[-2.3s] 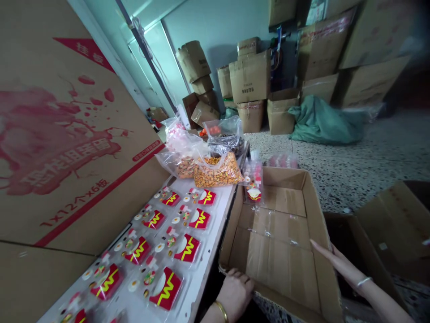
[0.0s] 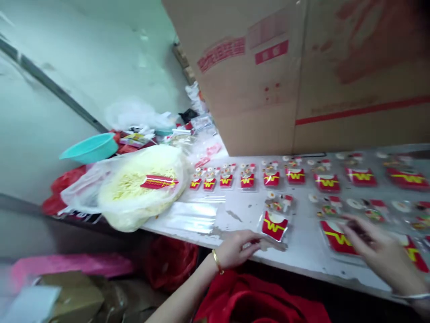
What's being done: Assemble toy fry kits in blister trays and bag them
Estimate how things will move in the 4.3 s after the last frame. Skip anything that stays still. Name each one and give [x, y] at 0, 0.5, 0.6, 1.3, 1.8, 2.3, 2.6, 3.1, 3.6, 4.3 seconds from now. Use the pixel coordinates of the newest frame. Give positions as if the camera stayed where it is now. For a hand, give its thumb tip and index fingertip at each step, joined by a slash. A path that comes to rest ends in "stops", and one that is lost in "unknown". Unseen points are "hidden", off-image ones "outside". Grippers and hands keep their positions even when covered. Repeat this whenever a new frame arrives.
toy fry kit in blister tray: [276, 218] [273, 213] [269, 217] [270, 225] [264, 228] [266, 231] [267, 229] [280, 219] [268, 227] [273, 231]
clear plastic sleeve bag: hidden [194, 207] [195, 207] [215, 211] [216, 213] [224, 207] [229, 209] [234, 206] [219, 219] [235, 236]
left hand: [258, 246]/[263, 239] [221, 204]/[217, 203] [220, 203]/[218, 203] [236, 221]/[235, 223] [241, 229]/[241, 221] [241, 225]/[244, 218] [242, 231]/[240, 235] [230, 222]/[231, 212] [191, 193]/[193, 192] [252, 239]/[259, 222]
right hand: [323, 233]/[319, 221] [252, 239]/[252, 228] [253, 239]/[251, 223] [264, 246]/[250, 212] [252, 250]/[247, 215] [257, 244]/[252, 216] [255, 239]/[254, 212] [269, 229]/[270, 204] [261, 240]/[255, 210] [278, 232]/[295, 215]

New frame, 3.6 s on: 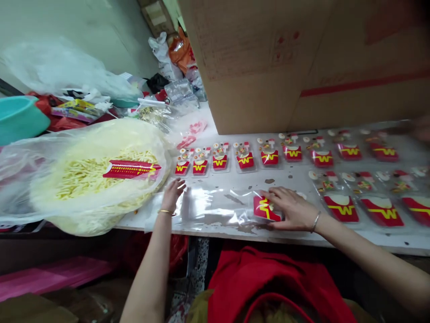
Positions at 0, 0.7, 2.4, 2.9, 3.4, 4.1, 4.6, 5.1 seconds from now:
toy fry kit in blister tray: [274, 206] [277, 209] [283, 218] [333, 209] outside hidden hidden outside
toy fry kit in blister tray: [336, 198] [336, 198] [336, 198] [336, 198] [331, 190] [287, 206] [276, 211] [277, 215]
clear plastic sleeve bag: [225, 206] [243, 223] [284, 225] [333, 220] outside hidden hidden outside
clear plastic sleeve bag: hidden hidden hidden hidden hidden [185, 201] [213, 203] [229, 197]
left hand: [180, 179]/[181, 178] [259, 221]/[265, 203] [279, 174]/[276, 170] [290, 176]/[287, 159] [334, 216]/[334, 216] [211, 194]/[208, 194] [242, 200]/[240, 204] [259, 213]/[254, 201]
right hand: [272, 221]/[262, 192] [286, 211]/[299, 192] [292, 193]/[286, 192] [339, 183]/[328, 181] outside [287, 229]/[270, 193] [276, 226]/[259, 198] [275, 232]/[260, 202]

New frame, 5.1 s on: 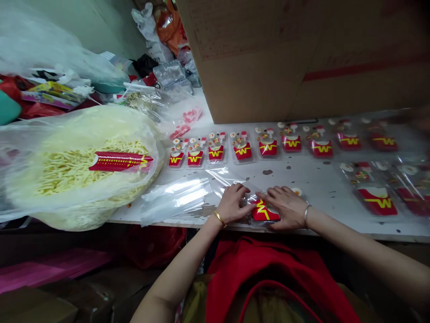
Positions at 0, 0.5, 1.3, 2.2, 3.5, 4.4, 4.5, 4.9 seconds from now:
toy fry kit in blister tray: [273, 207] [275, 206] [290, 199] [278, 202] [315, 221] outside stops
toy fry kit in blister tray: [370, 190] [370, 190] [370, 190] [370, 190] [370, 190] [370, 190] [368, 181] [333, 194]
clear plastic sleeve bag: [225, 190] [236, 196] [238, 194] [261, 210] [313, 229] outside stops
left hand: [256, 206]/[252, 194] [245, 203]/[244, 200] [278, 204]/[279, 195] [298, 197]/[294, 196] [308, 176]/[309, 163] [360, 211]/[368, 198] [371, 221]/[384, 207] [327, 210]/[327, 206]
right hand: [272, 224]/[257, 194] [271, 221]/[264, 190] [285, 209]/[281, 192] [312, 194]/[304, 188] [327, 187]/[317, 187] outside unknown

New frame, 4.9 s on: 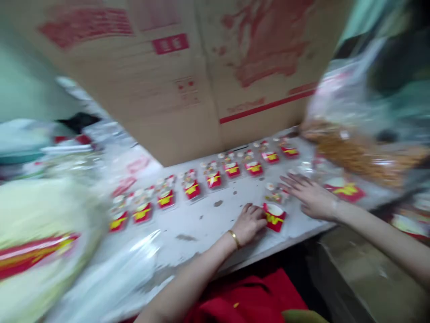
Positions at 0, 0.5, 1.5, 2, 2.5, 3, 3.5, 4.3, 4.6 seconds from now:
toy fry kit in blister tray: [274, 208] [247, 227] [235, 252] [229, 251] [230, 241] [243, 237] [229, 244] [277, 225] [271, 224]
toy fry kit in blister tray: [212, 176] [212, 176] [212, 176] [212, 176] [212, 176] [212, 176] [212, 176] [213, 174] [215, 189]
clear plastic sleeve bag: hidden [104, 293] [176, 245] [192, 248] [200, 239] [198, 249] [216, 257] [278, 230] [272, 229]
left hand: [269, 229]/[269, 225] [142, 254]/[142, 255] [208, 245]/[210, 245] [208, 251]/[209, 238] [222, 259]/[220, 265] [234, 247]/[234, 227] [242, 233]/[240, 231] [233, 182]/[228, 174] [225, 210]/[226, 200]
right hand: [303, 200]/[283, 183] [251, 242]/[233, 217] [242, 276]/[220, 233] [232, 271]/[218, 236] [229, 255]/[223, 223] [249, 248]/[251, 211] [253, 238]/[254, 222] [278, 189]/[279, 189] [260, 205]/[254, 186]

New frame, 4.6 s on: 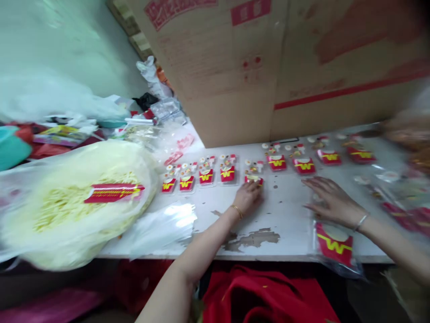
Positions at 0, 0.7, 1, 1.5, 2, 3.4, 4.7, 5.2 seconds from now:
toy fry kit in blister tray: [253, 177] [245, 224] [244, 227] [250, 231] [251, 228] [263, 222] [325, 233] [324, 237]
toy fry kit in blister tray: [228, 169] [228, 169] [228, 169] [228, 169] [228, 169] [228, 169] [228, 169] [246, 196]
clear plastic sleeve bag: hidden [162, 229] [184, 223] [203, 219] [214, 216] [227, 225] [326, 238] [324, 241]
left hand: [262, 200]/[264, 191] [189, 211]/[189, 214] [212, 218]/[211, 221] [234, 229]/[231, 219] [224, 229]/[222, 231] [244, 224]/[249, 215] [270, 175]/[265, 164] [244, 221]/[250, 204]
right hand: [307, 205]/[303, 183] [248, 246]/[234, 214] [247, 248]/[233, 214] [252, 253]/[235, 218] [247, 246]/[238, 211] [271, 229]/[293, 212] [334, 205]/[329, 199] [291, 227]/[291, 197]

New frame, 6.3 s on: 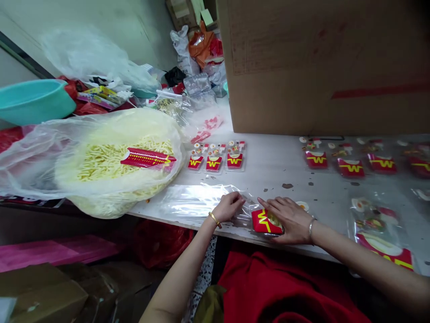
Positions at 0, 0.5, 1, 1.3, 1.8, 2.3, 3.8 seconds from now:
toy fry kit in blister tray: [275, 220] [275, 220] [274, 215] [279, 210] [283, 209] [287, 211] outside
clear plastic sleeve bag: [215, 200] [226, 200] [243, 199] [226, 204] [228, 202] [257, 209] outside
left hand: [245, 199]/[241, 205] [256, 215]/[259, 202] [246, 215]/[243, 221] [270, 225]/[267, 227] [270, 215]/[274, 201] [280, 209]/[280, 208] outside
right hand: [273, 238]/[258, 200] [269, 238]/[261, 203] [265, 228]/[262, 196] [270, 221]/[268, 193] [277, 216]/[275, 203] [321, 211]/[317, 205] outside

